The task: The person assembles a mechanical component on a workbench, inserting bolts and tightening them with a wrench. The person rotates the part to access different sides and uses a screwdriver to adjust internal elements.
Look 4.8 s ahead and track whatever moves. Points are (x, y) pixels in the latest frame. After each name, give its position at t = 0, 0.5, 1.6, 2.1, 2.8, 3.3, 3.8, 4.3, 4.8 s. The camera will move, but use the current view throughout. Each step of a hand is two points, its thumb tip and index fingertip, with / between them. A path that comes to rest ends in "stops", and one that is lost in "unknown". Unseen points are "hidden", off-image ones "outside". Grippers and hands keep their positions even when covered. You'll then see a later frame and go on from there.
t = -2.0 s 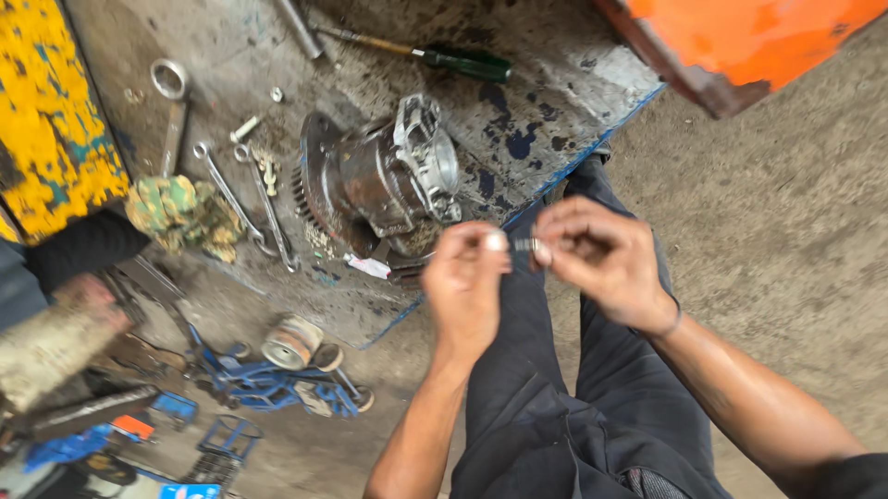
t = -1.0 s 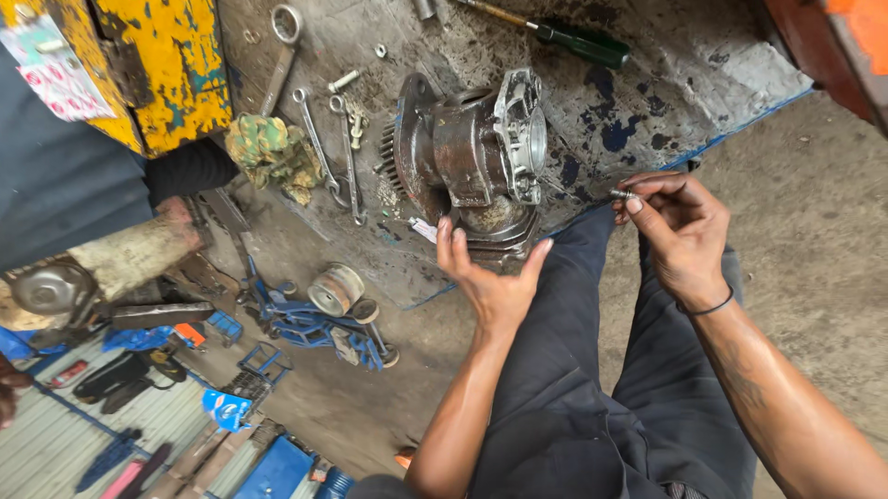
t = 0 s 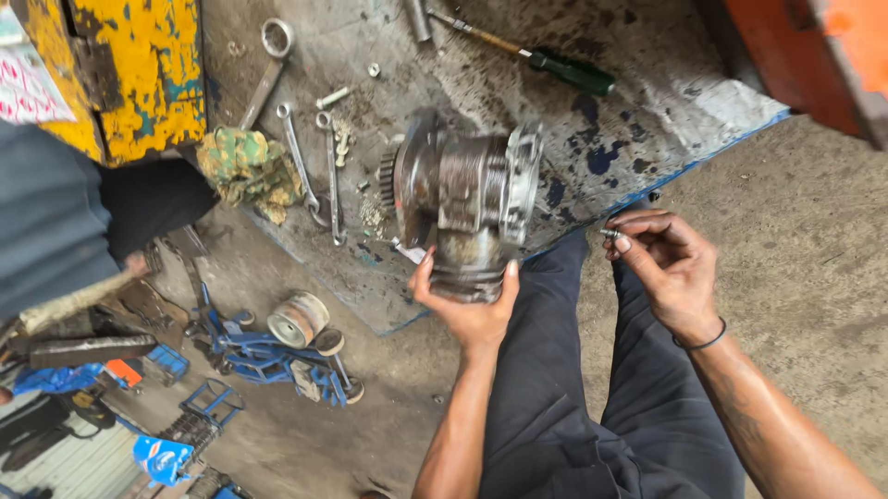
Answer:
metal compressor housing with gear: (465, 197) (428, 168) (417, 141) (404, 149) (403, 152) (397, 155) (404, 148) stops
small steel bolt: (610, 234) (629, 235) (511, 172) (499, 172) (493, 174) (494, 177) (497, 168) stops
left hand: (510, 265)/(423, 258) (431, 221)/(325, 172) (390, 149)/(296, 88) (376, 167)/(286, 113) (366, 169)/(281, 117) (363, 170)/(274, 120) (370, 163)/(273, 112) (363, 163)/(275, 112) (358, 166)/(270, 113)
right hand: (621, 240)/(623, 230) (642, 246)/(645, 231) (516, 181)/(518, 176) (500, 179)/(505, 168) (494, 180)/(507, 172) (492, 182)/(507, 172) (495, 172)/(505, 164) stops

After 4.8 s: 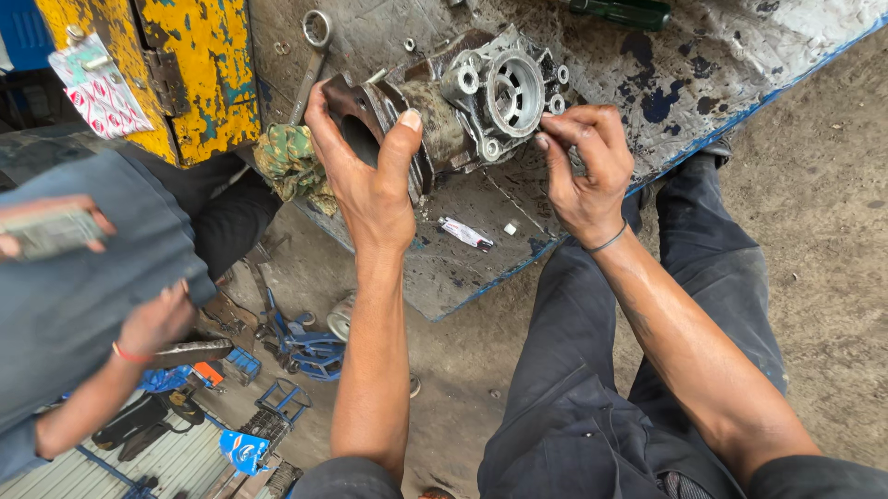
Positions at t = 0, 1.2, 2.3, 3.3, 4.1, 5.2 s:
small steel bolt: (542, 126) (436, 228) (556, 153) (498, 158) (505, 152) (507, 154)
left hand: (410, 124)/(328, 82) (406, 124)/(325, 85) (422, 122)/(332, 78) (431, 135)/(326, 98) (430, 139)/(332, 102) (423, 145)/(346, 109)
right hand: (539, 135)/(552, 123) (457, 234)/(451, 229) (561, 169)/(566, 147) (505, 164)/(512, 160) (506, 159)/(519, 158) (511, 157)/(521, 158)

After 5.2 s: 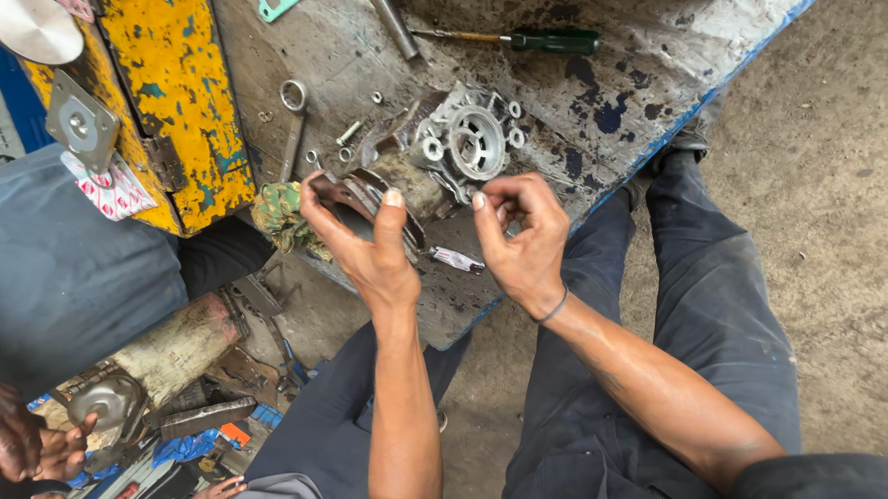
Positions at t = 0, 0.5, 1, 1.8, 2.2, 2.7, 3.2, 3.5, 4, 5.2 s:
metal compressor housing with gear: (416, 169) (423, 162) (423, 167) (417, 183) (387, 214) (374, 256) (394, 259) (448, 217) (476, 221) (385, 249)
combination wrench: (316, 164) (316, 164) (316, 164) (316, 164) (316, 164) (316, 164) (316, 164) (316, 164) (316, 164) (442, 363)
left hand: (394, 197)/(323, 172) (399, 198)/(325, 169) (398, 205)/(325, 176) (401, 200)/(315, 174) (397, 236)/(304, 207) (404, 262)/(310, 229) (402, 259)/(303, 224) (440, 221)/(321, 196) (463, 227)/(387, 191) (396, 266)/(294, 195)
right hand: (478, 196)/(488, 196) (469, 198)/(488, 199) (479, 202)/(489, 198) (478, 211)/(494, 212) (529, 261)/(531, 248) outside outside outside outside (412, 367)/(404, 345)

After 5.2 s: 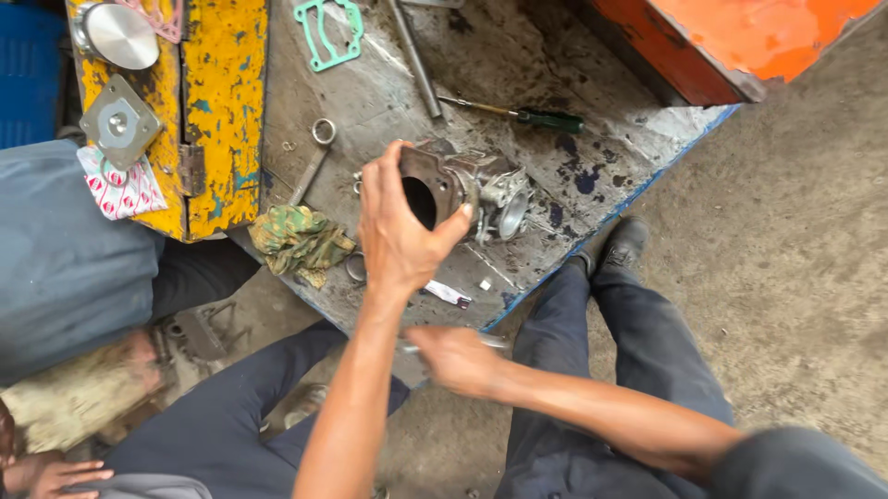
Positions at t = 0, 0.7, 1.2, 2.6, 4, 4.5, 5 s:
metal compressor housing with gear: (461, 190) (469, 184) (465, 193) (457, 196) (444, 194) (438, 195) (448, 185)
combination wrench: (455, 344) (544, 197) (533, 204) (530, 210) (536, 182) (517, 180) (606, 175)
left hand: (467, 205)/(397, 139) (463, 216)/(429, 135) (465, 224)/(421, 151) (461, 225)/(410, 158) (455, 206)/(382, 145) (448, 209)/(382, 147) (444, 208)/(387, 143)
right hand: (422, 353)/(413, 334) (521, 206)/(529, 190) (507, 201)/(518, 198) (509, 200)/(521, 198) (503, 187)/(508, 181) (493, 181)/(502, 176) (554, 176)/(557, 174)

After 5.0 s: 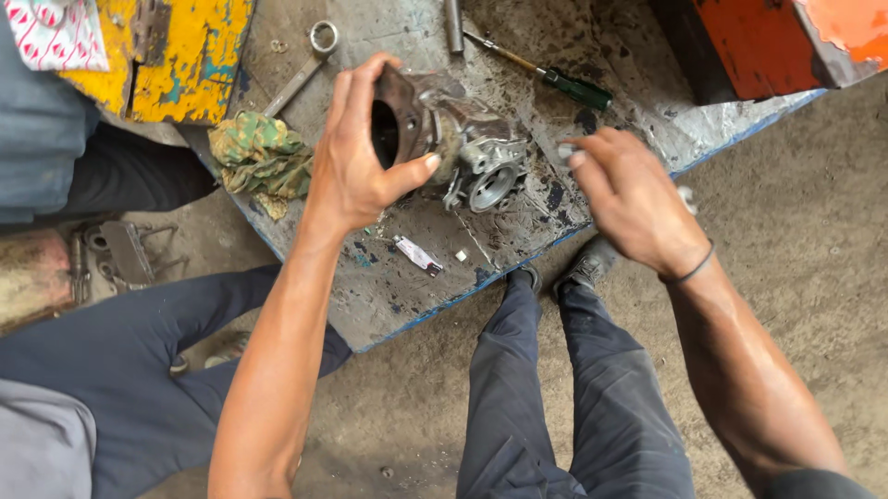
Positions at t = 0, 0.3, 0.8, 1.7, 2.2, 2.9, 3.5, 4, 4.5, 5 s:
metal compressor housing with gear: (447, 136) (445, 136) (443, 139) (452, 138) (455, 138) (456, 134) (462, 140) (465, 138) (464, 145) (462, 145)
combination wrench: (627, 175) (615, 135) (589, 96) (587, 98) (596, 130) (578, 157) (587, 126) (604, 107) (599, 137) (571, 161)
left hand: (436, 162)/(387, 65) (432, 164)/(392, 69) (434, 175)/(396, 72) (444, 179)/(411, 72) (444, 178)/(406, 71) (449, 177)/(414, 69) (452, 180)/(421, 64) stops
right hand: (570, 159)/(573, 160) (534, 165)/(515, 143) (526, 156)/(530, 140) (543, 161)/(525, 142) (535, 160)/(558, 145) (528, 173)/(546, 167) (531, 170)/(558, 149) (559, 163)/(566, 147) (539, 174)/(568, 152) (526, 175)/(548, 165)

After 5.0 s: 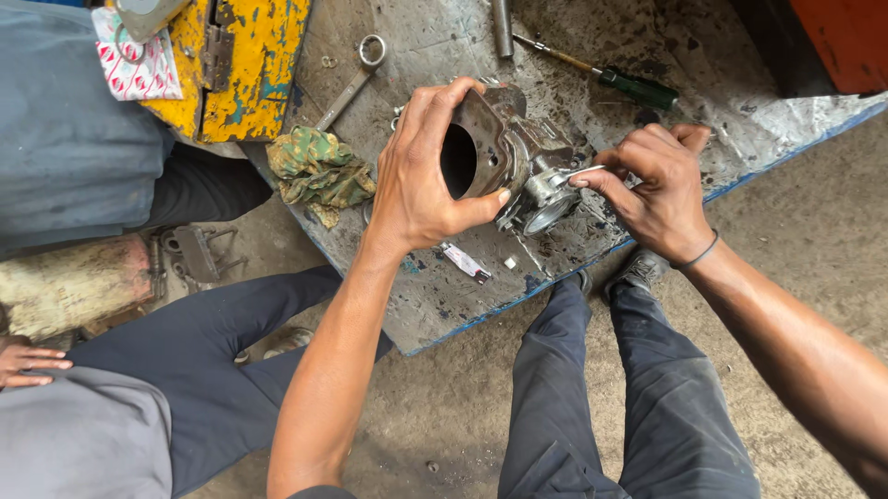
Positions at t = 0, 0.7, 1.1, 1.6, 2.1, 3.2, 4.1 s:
metal compressor housing with gear: (511, 157) (499, 155) (499, 159) (508, 160) (510, 151) (487, 127) (507, 141)
combination wrench: (624, 164) (639, 106) (635, 138) (612, 188) (655, 124) (601, 177) (610, 170)
left hand: (500, 196)/(472, 82) (492, 199)/(461, 79) (504, 185)/(455, 90) (515, 189)/(478, 109) (512, 170)/(471, 80) (493, 179)/(458, 100) (503, 168)/(475, 84)
right hand: (575, 180)/(599, 168) (581, 170)/(585, 148) (574, 184)/(610, 155) (572, 197)/(615, 198) (602, 172)/(620, 148) (576, 193)/(627, 183) (581, 194)/(638, 180)

